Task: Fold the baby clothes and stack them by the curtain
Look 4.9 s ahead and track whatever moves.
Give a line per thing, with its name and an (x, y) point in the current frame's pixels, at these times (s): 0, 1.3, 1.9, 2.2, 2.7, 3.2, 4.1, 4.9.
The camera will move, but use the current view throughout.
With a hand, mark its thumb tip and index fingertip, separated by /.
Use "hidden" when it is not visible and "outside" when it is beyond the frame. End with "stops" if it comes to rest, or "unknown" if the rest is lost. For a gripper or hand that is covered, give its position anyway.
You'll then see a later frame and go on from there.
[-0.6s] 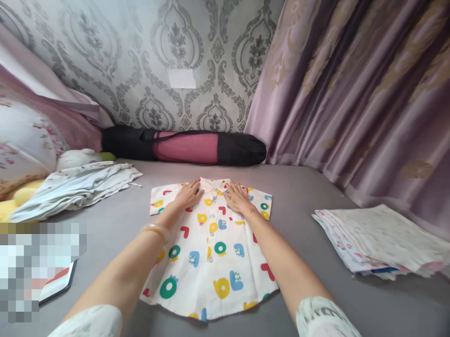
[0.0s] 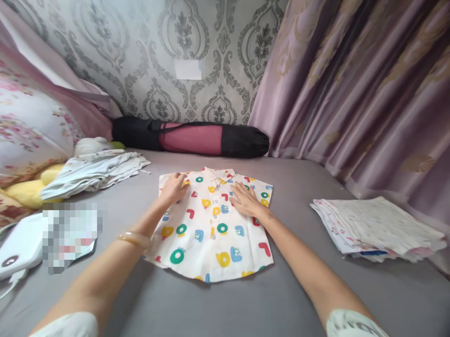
left hand: (187, 184)/(187, 178) (167, 228)/(158, 226) (163, 234)/(153, 234) (174, 205)/(166, 206) (172, 199)/(176, 191) (175, 206)/(179, 201) (208, 251)/(214, 232) (236, 229)/(231, 227)
right hand: (231, 198)/(231, 186) (264, 244)/(270, 257) (262, 248)/(276, 261) (254, 223)/(257, 230) (231, 213)/(234, 200) (228, 226)/(229, 208) outside/(204, 297) (245, 245)/(246, 225)

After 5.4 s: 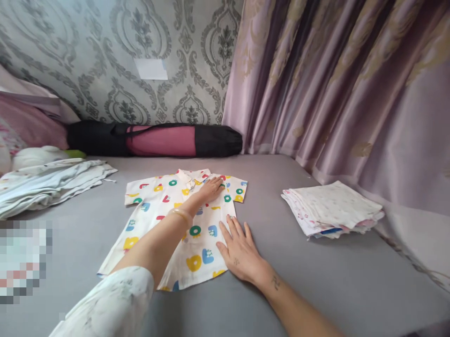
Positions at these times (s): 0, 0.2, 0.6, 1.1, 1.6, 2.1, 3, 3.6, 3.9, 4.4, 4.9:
white baby shirt with colorful letters: (183, 223) (183, 223) (183, 223) (182, 219) (184, 219) (179, 224) (174, 223) (168, 223) stops
left hand: (223, 187)/(224, 182) (224, 183)/(224, 178) (226, 183)/(225, 179) (251, 198)/(241, 192) (241, 191)/(241, 191) (221, 177)/(220, 177) (196, 192)/(192, 185) (216, 245)/(214, 226) (219, 257)/(217, 229) (208, 247)/(205, 226) (200, 242)/(199, 226)
right hand: (218, 243)/(219, 223) (217, 243)/(219, 223) (219, 242)/(219, 222) (239, 231)/(241, 238) (234, 241)/(236, 245) (228, 245)/(226, 245) (214, 250)/(214, 254) (200, 187)/(205, 179) (202, 184)/(208, 176) (194, 180)/(202, 172) (193, 178)/(202, 172)

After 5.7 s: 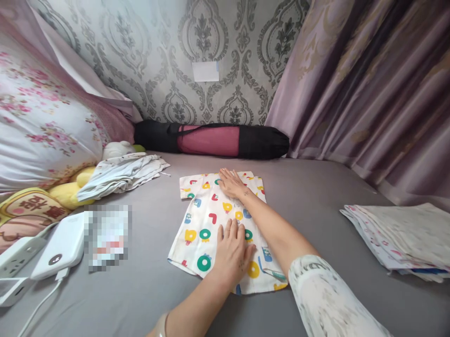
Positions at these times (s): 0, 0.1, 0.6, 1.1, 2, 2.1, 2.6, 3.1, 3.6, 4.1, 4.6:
left hand: (251, 245)/(245, 227) (251, 245)/(245, 227) (250, 242)/(246, 228) (246, 239)/(245, 226) (235, 228)/(237, 217) (234, 228)/(236, 217) (235, 229)/(238, 220) (235, 230)/(238, 222) (238, 232)/(240, 224) (242, 239)/(244, 229) (238, 232)/(241, 230)
right hand: (220, 181)/(220, 173) (220, 181)/(220, 173) (224, 177)/(224, 171) (229, 180)/(229, 173) (237, 187)/(241, 180) (239, 186)/(241, 179) (246, 205)/(250, 194) (250, 234)/(254, 215) (251, 236)/(252, 225) (252, 196)/(258, 190) (240, 184)/(244, 177)

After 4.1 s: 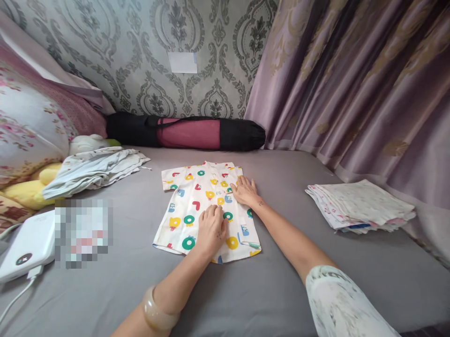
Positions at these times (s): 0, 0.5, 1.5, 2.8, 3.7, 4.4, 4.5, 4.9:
white baby shirt with colorful letters: (206, 208) (206, 208) (207, 209) (216, 210) (219, 208) stops
left hand: (223, 219)/(225, 211) (219, 214)/(223, 212) (166, 208)/(164, 211) (186, 212)/(186, 213) (197, 214)/(197, 214) (202, 232)/(202, 209) (202, 235)/(202, 211) (205, 227)/(204, 213)
right hand: (233, 183)/(238, 178) (222, 174)/(225, 168) (181, 174)/(180, 177) (209, 170)/(208, 162) unknown

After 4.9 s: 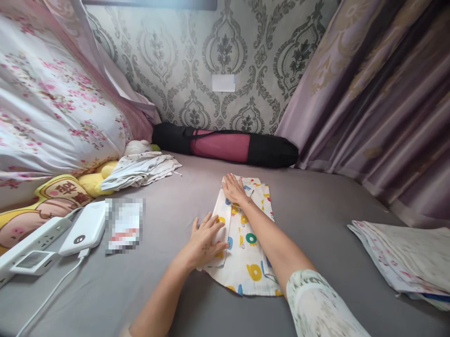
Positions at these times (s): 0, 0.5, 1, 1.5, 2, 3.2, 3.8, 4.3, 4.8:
left hand: (226, 246)/(226, 229) (225, 244)/(229, 231) (223, 240)/(227, 228) (222, 240)/(227, 229) (224, 249)/(228, 232) (196, 214)/(203, 212) (192, 213)/(197, 209) (197, 211)/(198, 207) (225, 250)/(227, 230)

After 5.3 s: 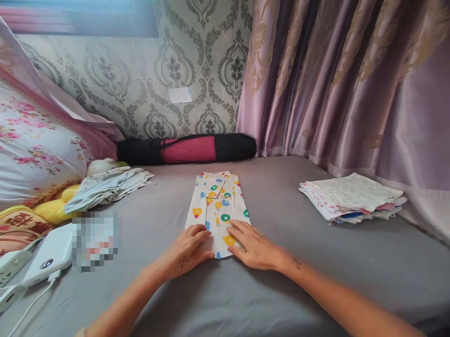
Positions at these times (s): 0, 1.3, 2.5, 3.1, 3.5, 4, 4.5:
white baby shirt with colorful letters: (218, 212) (217, 210) (218, 199) stops
left hand: (211, 250)/(214, 236) (182, 242)/(193, 235) (192, 212)/(191, 209) (216, 211)/(215, 201) (214, 211)/(213, 201) (210, 213)/(209, 201) (216, 228)/(217, 208)
right hand: (229, 246)/(224, 228) (251, 232)/(239, 226) (250, 211)/(246, 213) (219, 209)/(218, 197) (221, 207)/(221, 196) (225, 208)/(225, 196) (219, 223)/(215, 209)

